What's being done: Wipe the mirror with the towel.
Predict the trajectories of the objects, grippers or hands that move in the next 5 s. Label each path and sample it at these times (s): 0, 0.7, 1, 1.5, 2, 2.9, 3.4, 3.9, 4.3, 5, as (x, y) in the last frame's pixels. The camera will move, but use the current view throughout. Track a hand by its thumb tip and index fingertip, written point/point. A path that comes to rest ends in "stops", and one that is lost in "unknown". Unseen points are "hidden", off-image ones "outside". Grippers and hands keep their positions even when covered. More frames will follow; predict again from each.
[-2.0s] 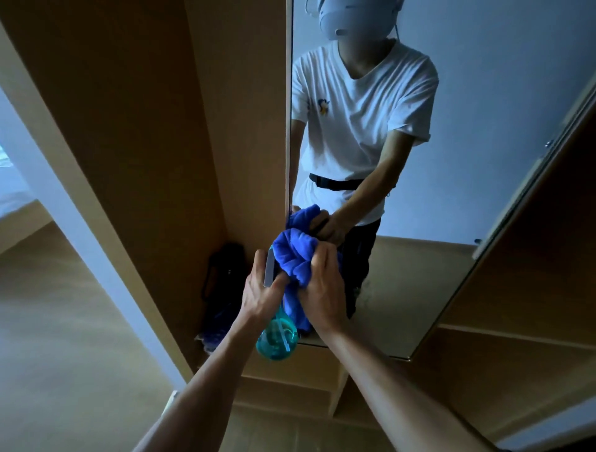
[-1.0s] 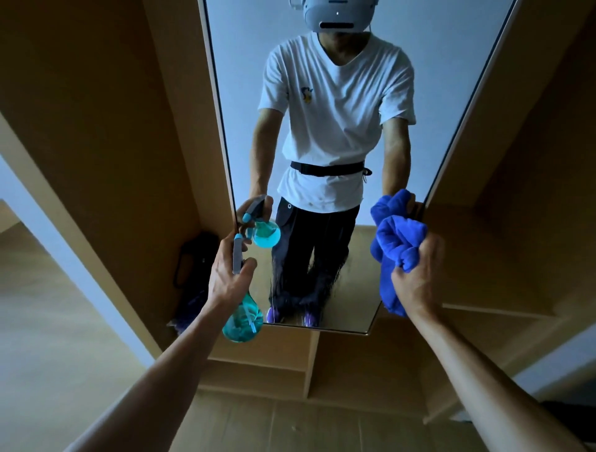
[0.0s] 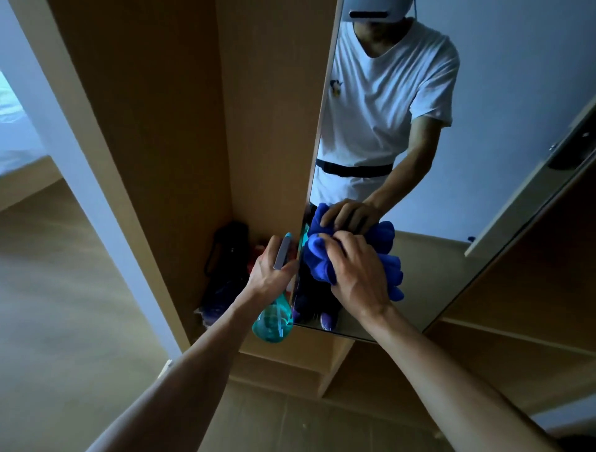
blue towel: (352, 265) (341, 288) (337, 295) (360, 262) (331, 277) (369, 264) (357, 306) (402, 269) (395, 297) (445, 275)
teal spray bottle: (274, 306) (272, 305) (273, 303) (276, 310) (276, 312) (279, 311) (285, 316) (294, 328) (297, 334) (303, 334)
left hand: (296, 263)/(288, 256) (291, 265)/(288, 257) (292, 262)/(290, 256) (293, 270)/(292, 259) (291, 269)/(291, 257) (296, 272)/(289, 258) (300, 277)/(292, 268) (317, 293)/(307, 275) (320, 298)/(312, 280) (322, 298)/(314, 282)
right hand: (338, 274)/(327, 238) (316, 284)/(307, 258) (311, 299)/(303, 275) (346, 256)/(335, 234) (310, 271)/(304, 256) (357, 260)/(349, 241) (333, 304)/(324, 287) (387, 266)/(378, 244) (374, 288)/(360, 275) (430, 267)/(414, 247)

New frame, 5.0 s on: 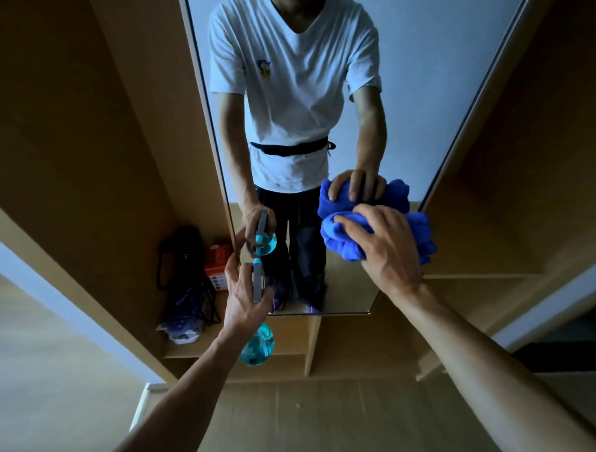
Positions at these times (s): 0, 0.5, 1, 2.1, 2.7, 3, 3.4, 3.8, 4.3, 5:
blue towel: (376, 238) (369, 278) (399, 243) (394, 265) (385, 266) (351, 267) (268, 274) (319, 268) (290, 278) (297, 279)
teal spray bottle: (256, 328) (263, 331) (268, 327) (266, 331) (260, 329) (252, 327) (240, 323) (234, 321) (230, 324) (233, 329)
left hand: (270, 288)/(260, 273) (274, 291)/(265, 276) (277, 288)/(268, 274) (275, 290)/(266, 277) (271, 289)/(259, 276) (259, 286)/(245, 267) (245, 282)/(232, 274) (240, 283)/(230, 270) (235, 284)/(227, 272) (240, 287)/(235, 275)
right hand: (362, 233)/(344, 216) (351, 278)/(333, 267) (379, 243)/(362, 226) (401, 269)/(400, 239) (388, 268)/(397, 257) (354, 267)/(363, 254) (273, 276)/(280, 257) (322, 271)/(330, 250) (292, 277)/(300, 267) (299, 281)/(307, 261)

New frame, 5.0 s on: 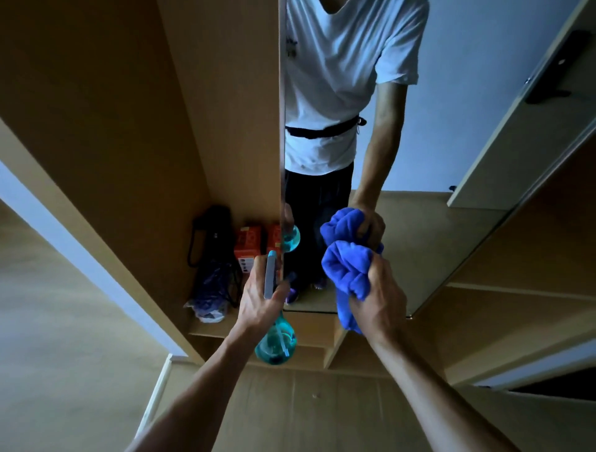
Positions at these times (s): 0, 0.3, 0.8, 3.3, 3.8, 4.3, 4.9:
blue towel: (347, 277) (392, 273) (378, 273) (323, 306) (323, 293) (349, 280) (362, 306)
teal spray bottle: (275, 324) (284, 332) (282, 333) (269, 322) (272, 328) (275, 335) (283, 338)
left hand: (286, 280)/(278, 265) (296, 290)/(282, 265) (290, 291)/(280, 278) (276, 292)/(272, 274) unknown
right hand: (349, 280)/(360, 259) (396, 281)/(406, 258) (371, 274)/(372, 251) (308, 308)/(293, 297) (304, 293)/(291, 284) (331, 280)/(319, 269) (346, 302)/(334, 297)

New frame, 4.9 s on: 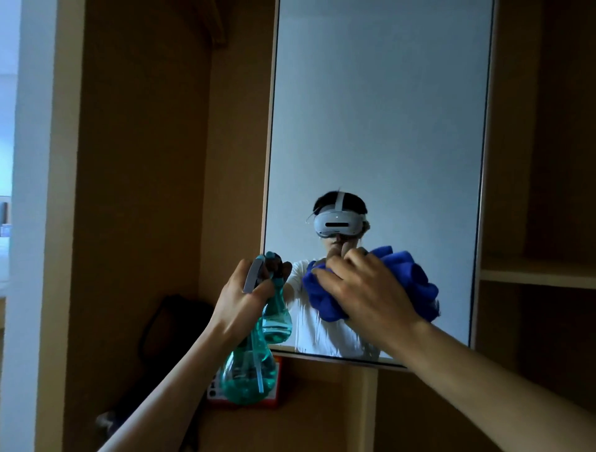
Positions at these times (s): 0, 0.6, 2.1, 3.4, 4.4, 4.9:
blue towel: (371, 289) (397, 212) (449, 296) (470, 294) (347, 271) (408, 262)
teal spray bottle: (249, 352) (258, 363) (271, 372) (262, 365) (255, 359) (259, 362)
left hand: (276, 287)/(272, 274) (285, 294)/(276, 282) (295, 301)/(286, 290) (284, 291)/(280, 283) (277, 292)/(271, 287) (279, 294)/(276, 282)
right hand: (346, 284)/(329, 280) (374, 217)/(358, 199) (427, 299)/(400, 280) (479, 277)/(493, 260) (341, 260)/(352, 235) (414, 247)/(423, 222)

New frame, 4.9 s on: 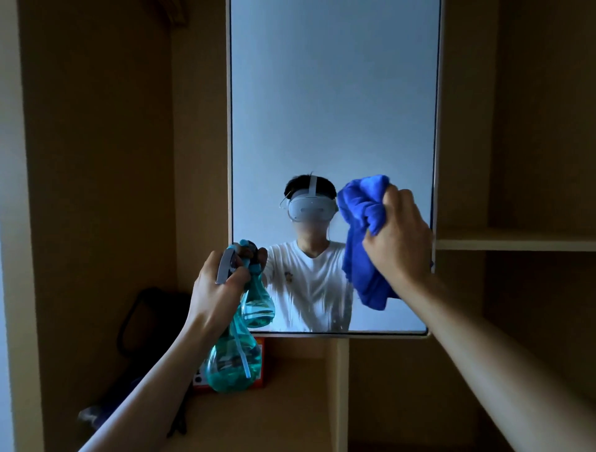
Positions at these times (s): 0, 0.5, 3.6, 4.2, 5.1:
blue towel: (371, 238) (419, 230) (288, 278) (286, 327) (299, 317)
teal spray bottle: (232, 341) (236, 335) (205, 381) (207, 384) (219, 399)
left hand: (248, 275)/(246, 265) (253, 266)/(250, 257) (215, 314)/(223, 291) (220, 318)/(226, 305) (232, 321)/(232, 311)
right hand: (376, 223)/(383, 198) (428, 216)/(446, 194) (265, 281)/(249, 269) (255, 329)/(245, 319) (277, 317)/(260, 304)

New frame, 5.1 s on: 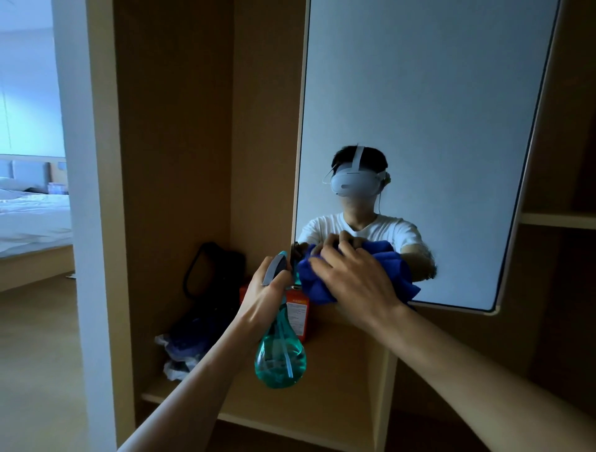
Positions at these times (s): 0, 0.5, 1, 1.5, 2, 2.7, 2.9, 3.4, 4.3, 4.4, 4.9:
blue towel: (359, 276) (384, 258) (402, 266) (429, 250) (435, 274) (450, 302) (451, 296) (487, 236) (495, 257) (484, 277) (488, 285)
teal spray bottle: (280, 339) (293, 341) (298, 347) (315, 338) (313, 340) (320, 343) (316, 344) (316, 342) (307, 341) stops
left hand: (294, 273)/(292, 264) (309, 278)/(305, 271) (316, 281)/(312, 270) (332, 281)/(321, 271) (328, 278)/(322, 269) (334, 288)/(324, 275) (335, 286)/(325, 275) (334, 288)/(322, 275) (327, 287)/(314, 270) (327, 287)/(315, 269) (320, 284)/(310, 268)
right hand: (337, 274)/(320, 261) (364, 256)/(345, 236) (377, 266)/(357, 246) (408, 251)/(389, 231) (414, 270)/(389, 250) (425, 304)/(402, 283) (425, 297)/(402, 276) (468, 242)/(442, 211) (506, 249)/(513, 224) (496, 274)/(504, 246) (495, 287)/(516, 273)

